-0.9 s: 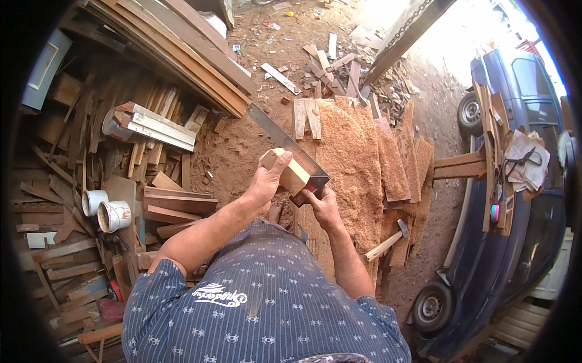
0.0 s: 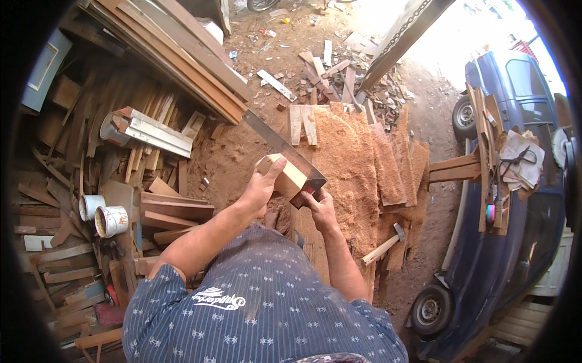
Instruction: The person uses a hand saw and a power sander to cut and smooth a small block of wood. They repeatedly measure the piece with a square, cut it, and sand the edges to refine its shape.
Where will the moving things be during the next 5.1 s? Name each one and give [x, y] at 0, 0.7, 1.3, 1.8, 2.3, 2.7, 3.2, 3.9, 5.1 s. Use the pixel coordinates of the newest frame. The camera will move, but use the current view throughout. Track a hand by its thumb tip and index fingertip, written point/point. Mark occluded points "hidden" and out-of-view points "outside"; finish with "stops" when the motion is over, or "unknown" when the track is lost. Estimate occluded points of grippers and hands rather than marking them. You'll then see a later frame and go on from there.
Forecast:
small wooden block: [286, 177] [285, 170] [279, 166] [287, 169] [299, 183] [299, 183] [303, 179] [302, 177] [306, 172]
metal try square: [293, 156] [295, 155] [291, 150] [305, 153] [289, 156] [288, 158] [313, 153] [316, 152] [374, 165]
left hand: [282, 160]/[282, 161] [269, 158]/[272, 159] [262, 149]/[266, 155] [275, 164]/[272, 159] [313, 195]/[309, 179] [312, 196]/[308, 181] [303, 204]/[296, 175] [291, 208]/[290, 177] [212, 227]/[213, 236]
right hand: [303, 192]/[303, 186] [300, 181]/[301, 178] [298, 180]/[300, 177] [307, 182]/[308, 178] [314, 191]/[310, 184] [312, 193]/[308, 186] [324, 184]/[324, 178] [326, 180]/[326, 176] [300, 198]/[308, 192]

